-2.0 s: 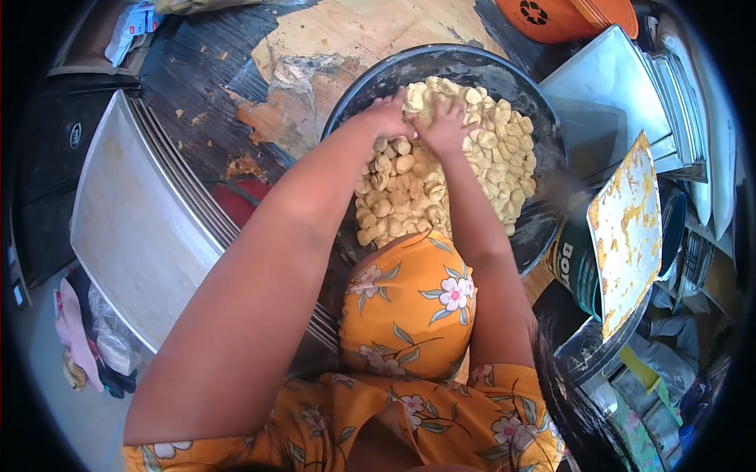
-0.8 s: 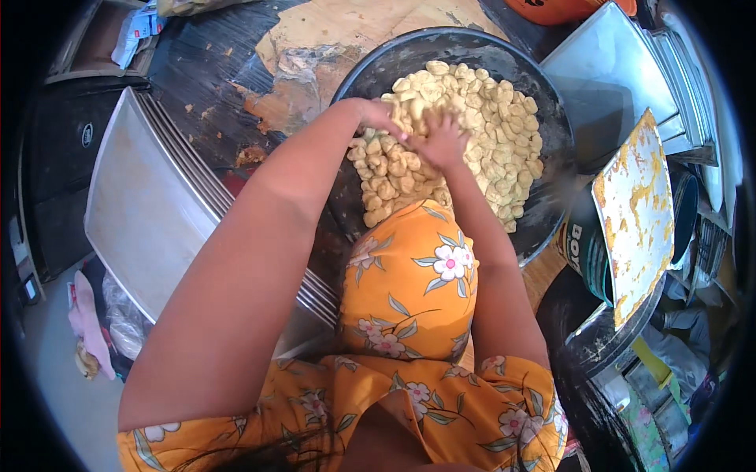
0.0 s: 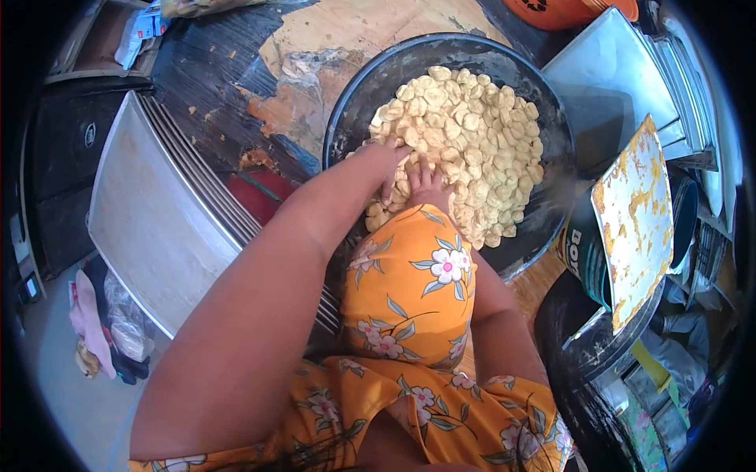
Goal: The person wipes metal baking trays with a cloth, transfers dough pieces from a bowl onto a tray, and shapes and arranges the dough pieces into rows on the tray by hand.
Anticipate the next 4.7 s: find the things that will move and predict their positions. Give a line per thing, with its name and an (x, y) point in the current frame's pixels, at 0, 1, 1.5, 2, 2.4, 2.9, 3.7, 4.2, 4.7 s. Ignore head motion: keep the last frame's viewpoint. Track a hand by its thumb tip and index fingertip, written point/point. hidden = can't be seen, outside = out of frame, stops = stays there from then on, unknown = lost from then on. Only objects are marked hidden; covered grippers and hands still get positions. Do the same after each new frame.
bunch of dough pieces: (399, 186) (146, 321) (179, 312) (196, 282) (204, 273) stops
dough piece: hidden hidden hidden hidden (121, 237) (108, 211) stops
dough piece: hidden hidden hidden hidden hidden hidden (103, 197) (97, 182) (96, 213)
dough piece: hidden hidden hidden hidden hidden hidden (66, 278) (72, 258) (72, 263)
left hand: (384, 200)/(406, 147) (170, 298)/(141, 208) (194, 319)/(154, 287) (158, 278)/(146, 262) (127, 234)/(118, 221) (115, 206)/(105, 195) (124, 181)/(117, 163) (121, 157)/(115, 145) (122, 195)/(107, 178)
right hand: (398, 203)/(407, 163) (193, 286)/(120, 196) (210, 289)/(165, 264) (178, 279)/(156, 245) (155, 257)/(126, 236) (124, 206)/(106, 178) (139, 143)/(132, 126) (145, 138)/(142, 113) (156, 135)/(150, 108)

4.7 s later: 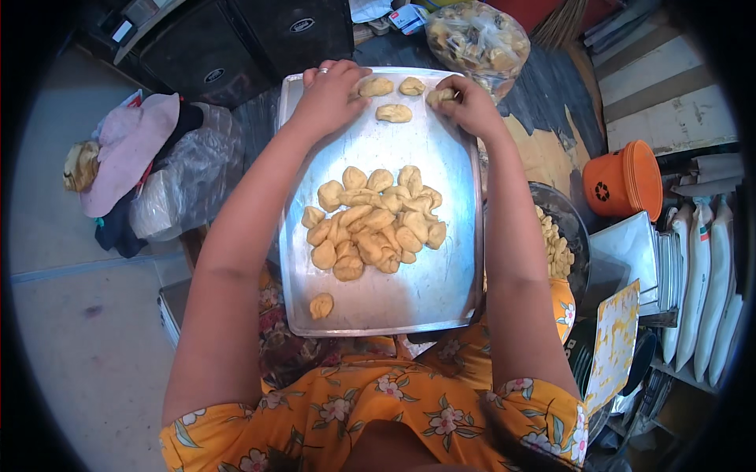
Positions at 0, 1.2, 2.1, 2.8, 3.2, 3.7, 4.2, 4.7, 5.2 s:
dough piece: (441, 97) (400, 93) stops
dough piece: hidden hidden (326, 106) hidden hidden (310, 109) stops
dough piece: hidden hidden hidden hidden (334, 192) (334, 192) (334, 192) (325, 198) (322, 121)
left hand: (368, 103)/(370, 78) (320, 99)/(321, 74) (325, 115)/(327, 104) (322, 115)/(325, 104) (348, 110)/(351, 98) (367, 115)/(370, 103) (398, 108)/(396, 94) (326, 204)/(326, 191) (324, 123)/(318, 110)
right hand: (430, 108)/(437, 89) (447, 101)/(454, 84) (365, 108)/(360, 91) (348, 127)/(350, 112) (370, 120)/(375, 105) (401, 116)/(403, 99) (429, 110)/(432, 104) (394, 146)/(401, 123) (354, 130)/(354, 112)

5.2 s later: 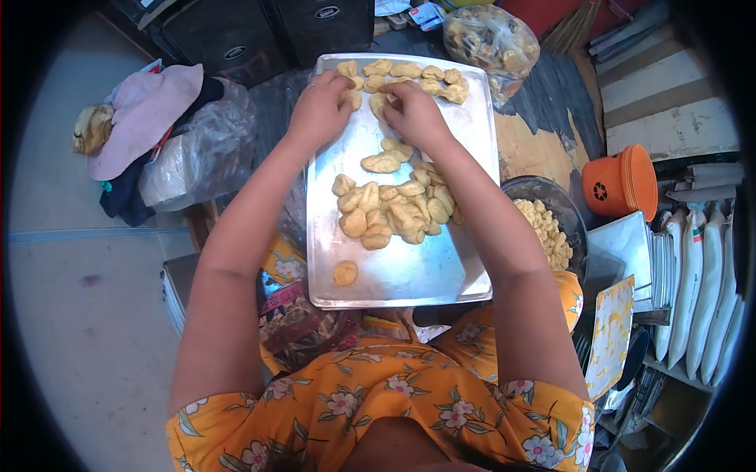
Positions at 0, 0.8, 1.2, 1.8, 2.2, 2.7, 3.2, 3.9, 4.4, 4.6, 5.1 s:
dough piece: hidden hidden hidden hidden hidden hidden (377, 151) (406, 119) (430, 124) stops
dough piece: hidden hidden hidden hidden hidden hidden hidden hidden (420, 171) (421, 172) (456, 130)
left hand: (353, 100)/(348, 88) (383, 117)/(381, 102) (375, 101)/(379, 94) (401, 106)/(408, 97) (426, 112)/(428, 102) (365, 186)/(367, 166) (327, 201)/(339, 187) (367, 128)/(378, 112) (347, 134)/(347, 114) (351, 130)/(347, 117) (401, 135)/(404, 122)
right hand: (383, 110)/(383, 93) (418, 124)/(419, 111) (406, 117)/(402, 112) (431, 114)/(435, 100) (460, 112)/(461, 106) (449, 121)/(464, 105) (374, 161)/(376, 145) (402, 133)/(411, 114) (435, 126)/(440, 119) (429, 172)/(416, 165) (462, 131)/(462, 125)

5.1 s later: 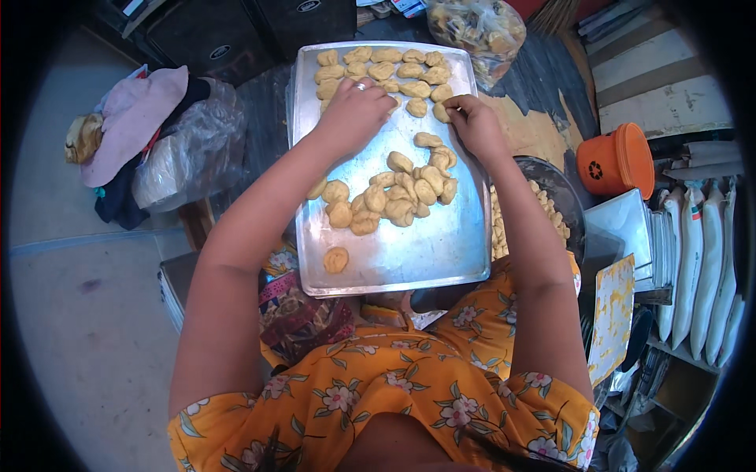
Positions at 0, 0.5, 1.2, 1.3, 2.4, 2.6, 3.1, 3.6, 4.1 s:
bunch of dough pieces: (387, 194) (387, 194) (387, 194) (387, 194) (387, 194) (387, 194) (387, 194) (373, 212) (396, 222)
left hand: (387, 120)/(389, 107) (370, 152)/(370, 136) (358, 137)/(369, 122) (361, 140)/(370, 127) (408, 137)/(414, 127) (419, 134)/(428, 126) (397, 150)/(400, 134) (324, 214)/(338, 184) (342, 153)/(344, 139)
right hand: (449, 113)/(449, 107) (421, 154)/(416, 146) (394, 181)/(385, 174) (394, 177)/(384, 170) (430, 152)/(442, 128) (435, 162)/(440, 148) (445, 132)/(449, 124) (383, 231)/(376, 193) (364, 155)/(368, 134)

